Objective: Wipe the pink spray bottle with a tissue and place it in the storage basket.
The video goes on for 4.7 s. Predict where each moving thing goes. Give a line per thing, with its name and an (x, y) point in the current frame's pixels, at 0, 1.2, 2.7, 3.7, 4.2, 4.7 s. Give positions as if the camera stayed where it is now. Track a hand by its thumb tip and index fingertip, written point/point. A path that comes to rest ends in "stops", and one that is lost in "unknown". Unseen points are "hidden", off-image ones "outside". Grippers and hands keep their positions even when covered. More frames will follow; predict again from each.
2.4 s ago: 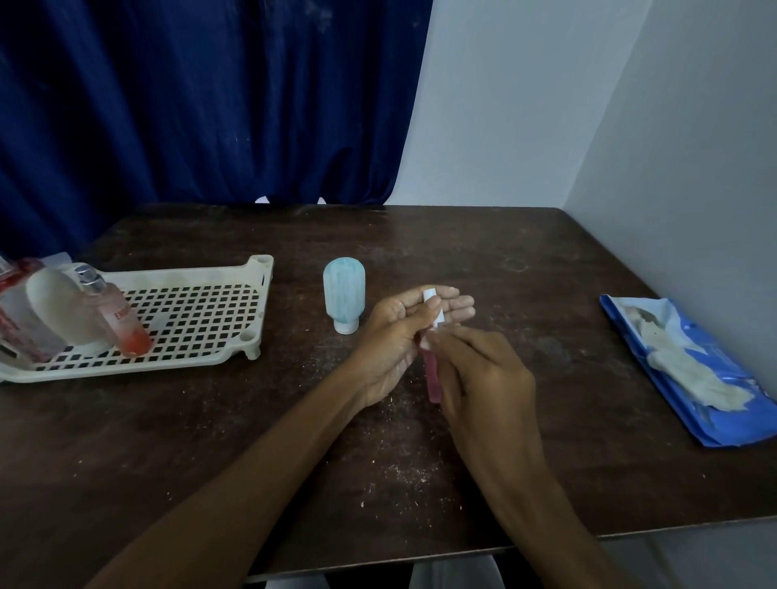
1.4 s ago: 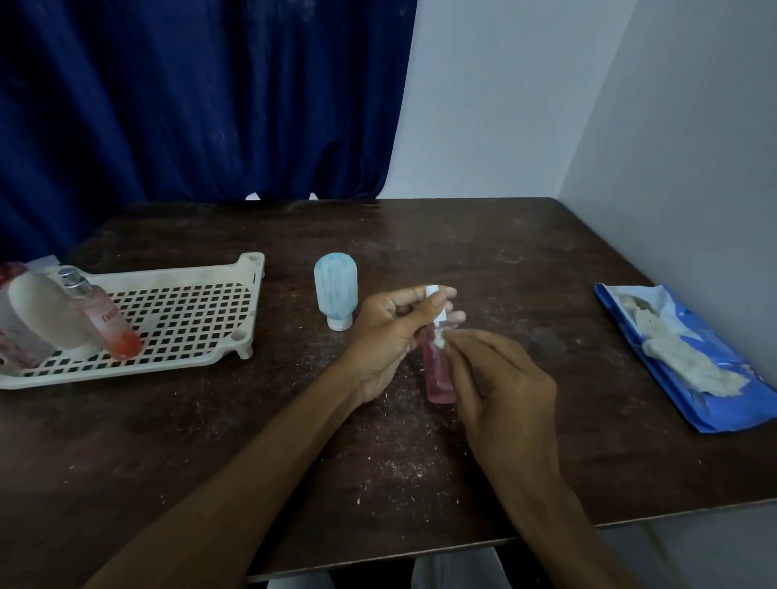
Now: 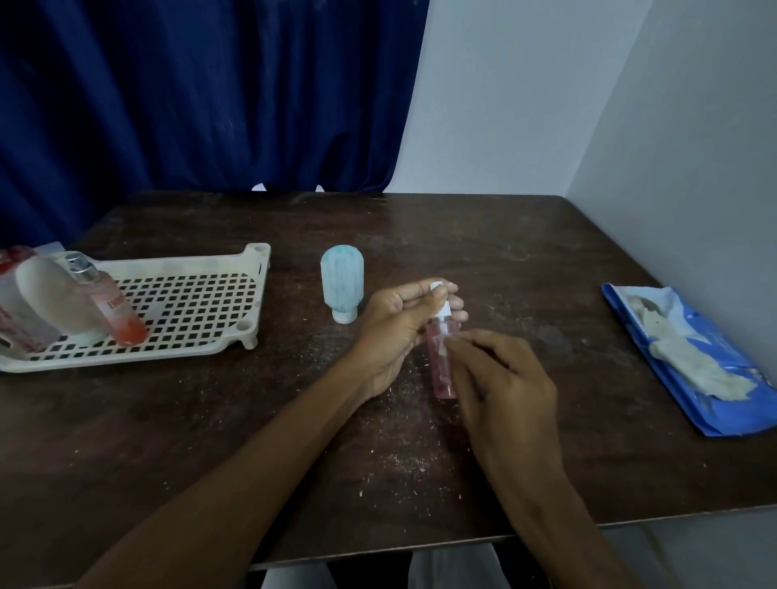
small crumpled white tissue: hidden (436, 369) (440, 368) (444, 356) (443, 379) (435, 350)
left hand: (444, 290)/(454, 289) (433, 288)/(452, 290) (436, 292)/(459, 289) (444, 292)/(454, 297) (436, 289)/(453, 294) (428, 290)/(447, 294)
right hand: (453, 357)/(452, 340) (451, 382)/(441, 364) (457, 383)/(445, 360) (458, 374)/(451, 355) (457, 393)/(447, 370) (451, 358)/(436, 342)

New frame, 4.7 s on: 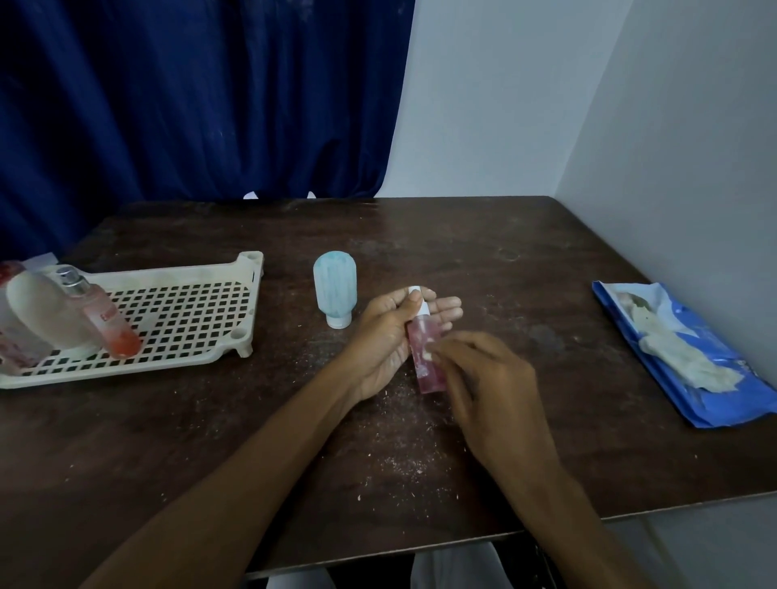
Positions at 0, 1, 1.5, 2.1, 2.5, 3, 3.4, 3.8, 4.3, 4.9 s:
small crumpled white tissue: (429, 352) (430, 373) (432, 378) (428, 371) (433, 379) (433, 338) (436, 326) (443, 330) (442, 332) (462, 351)
left hand: (420, 292)/(440, 297) (431, 292)/(452, 295) (430, 292)/(451, 294) (427, 293)/(450, 295) (453, 297)/(457, 295) (440, 298)/(452, 302) (437, 296)/(452, 301) (436, 298)/(458, 303) (436, 298)/(454, 301) (427, 297)/(452, 296)
right hand: (445, 359)/(429, 344) (446, 384)/(435, 366) (447, 392)/(438, 370) (440, 387)/(434, 363) (445, 397)/(443, 372) (441, 356)/(439, 333) (449, 338)/(441, 322) (454, 338)/(446, 324) (457, 342)/(448, 324) (476, 357)/(468, 341)

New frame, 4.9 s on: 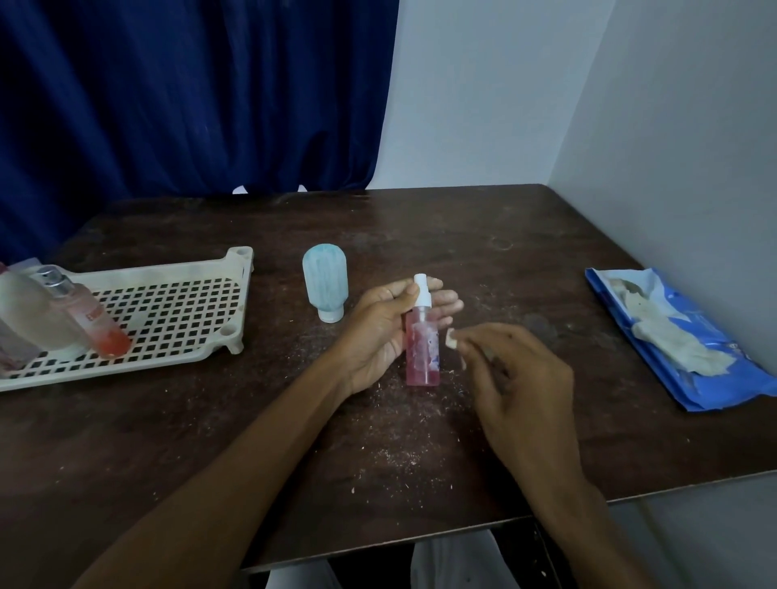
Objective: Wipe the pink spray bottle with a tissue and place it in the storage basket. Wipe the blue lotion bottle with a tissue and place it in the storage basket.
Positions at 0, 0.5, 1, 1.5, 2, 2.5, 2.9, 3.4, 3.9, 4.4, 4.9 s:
pink spray bottle: (422, 336) (423, 335) (421, 320) (424, 321) (398, 313) (177, 286) (149, 299) (141, 304) (133, 307) stops
small crumpled white tissue: (453, 341) (446, 370) (479, 360) (479, 364) stops
left hand: (418, 288)/(443, 286) (415, 289)/(438, 284) (426, 280)/(442, 274) (432, 347)/(424, 294) (405, 344)/(388, 297) (193, 311)/(150, 278) (169, 321)/(119, 296) (162, 325)/(112, 301) (137, 313)/(90, 293) (271, 283)/(251, 252) (341, 259)/(332, 233)
right hand: (468, 347)/(459, 331) (452, 365)/(443, 356) (489, 352)/(483, 341) (491, 353)/(485, 344) (485, 355)/(479, 345) (484, 355)/(480, 338) (479, 354)/(477, 340) (486, 362)/(480, 339) (481, 357)/(479, 346) stops

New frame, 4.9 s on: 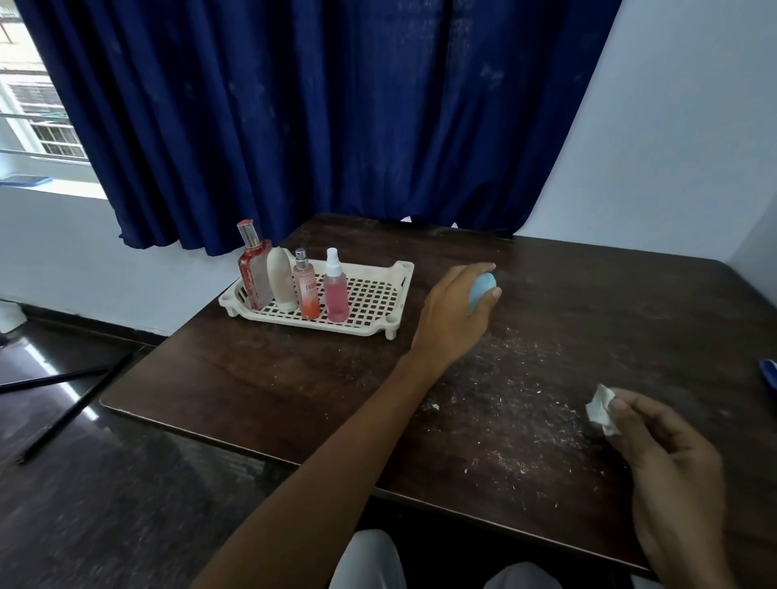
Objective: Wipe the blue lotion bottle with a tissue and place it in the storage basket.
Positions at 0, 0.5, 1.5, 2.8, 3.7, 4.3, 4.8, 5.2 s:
blue lotion bottle: (481, 296) (523, 327) (563, 372) (548, 361) stops
small crumpled white tissue: (602, 409) (603, 408) (611, 401) (570, 394) (571, 384) (563, 373) (583, 364) (559, 357)
left hand: (494, 285)/(490, 264) (533, 299)/(531, 297) (570, 318)/(611, 343) (542, 313)/(579, 326) (557, 313)/(582, 320) stops
right hand: (616, 401)/(612, 392) (620, 400)/(613, 391) (627, 397)/(620, 383) (561, 398)/(564, 383) (561, 386)/(564, 369) (570, 389)/(571, 373) (576, 367)/(577, 344) (572, 379)/(568, 354)

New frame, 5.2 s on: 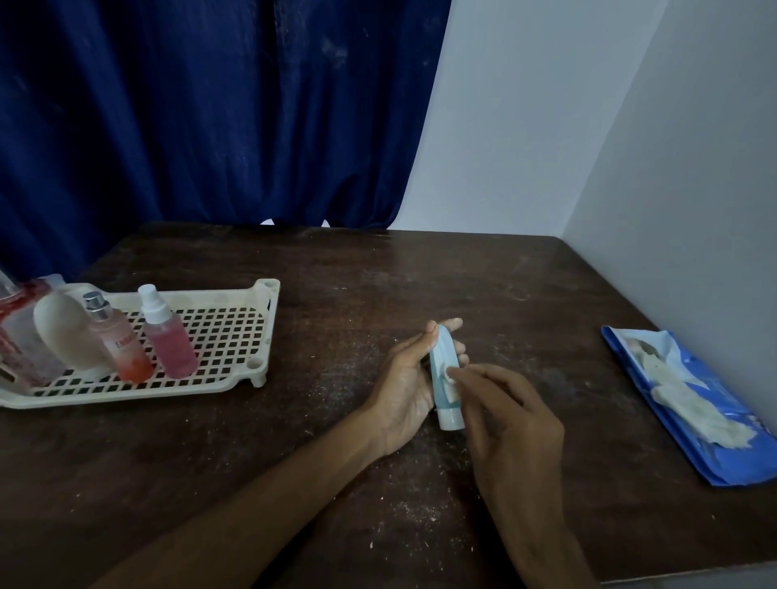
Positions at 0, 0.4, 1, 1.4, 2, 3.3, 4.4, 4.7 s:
small crumpled white tissue: (450, 374) (448, 377) (443, 370) hidden hidden hidden (463, 319) (474, 347)
left hand: (437, 322)/(463, 323) (434, 322)/(461, 325) (436, 323)/(464, 322) (440, 322)/(466, 319) (442, 325)/(468, 321) (441, 336)/(459, 314) (446, 332)/(472, 341) (429, 329)/(460, 331)
right hand: (467, 395)/(459, 370) (465, 419)/(458, 383) (450, 393)/(454, 380) (457, 390)/(459, 380) (448, 393)/(452, 387) (454, 367)/(453, 356) (469, 336)/(464, 323) (485, 342)/(476, 329)

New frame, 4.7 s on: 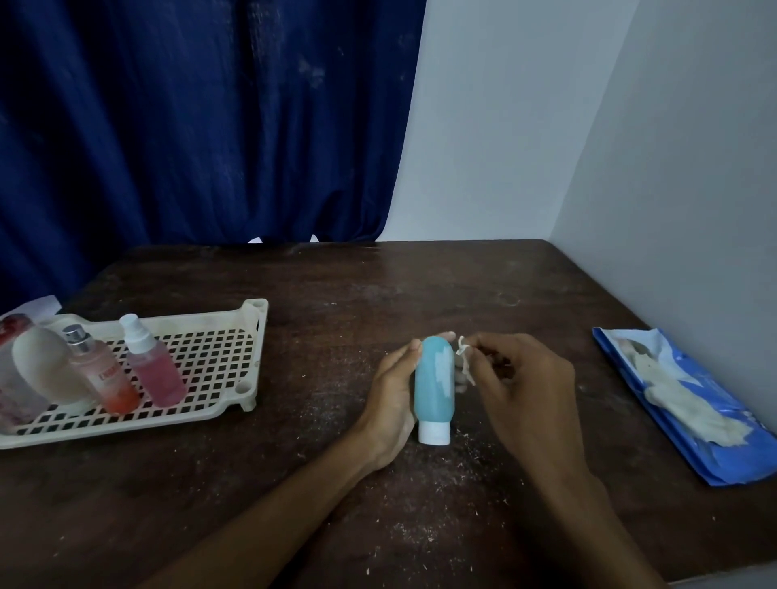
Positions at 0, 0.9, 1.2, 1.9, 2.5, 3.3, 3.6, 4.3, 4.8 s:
small crumpled white tissue: (464, 358) (446, 353) (449, 352) (458, 373) (451, 414) (444, 417) (444, 388) (444, 405) (456, 388)
left hand: (418, 342)/(450, 342) (420, 339)/(450, 348) (422, 337)/(447, 357) (420, 339)/(452, 349) (415, 337)/(447, 346) stops
right hand: (474, 353)/(465, 340) (456, 369)/(453, 360) (459, 361)/(458, 363) (464, 370)/(455, 352) (458, 414)/(450, 397) (457, 421)/(446, 402) (456, 383)/(449, 371) (452, 418)/(455, 392) (457, 409)/(455, 388)

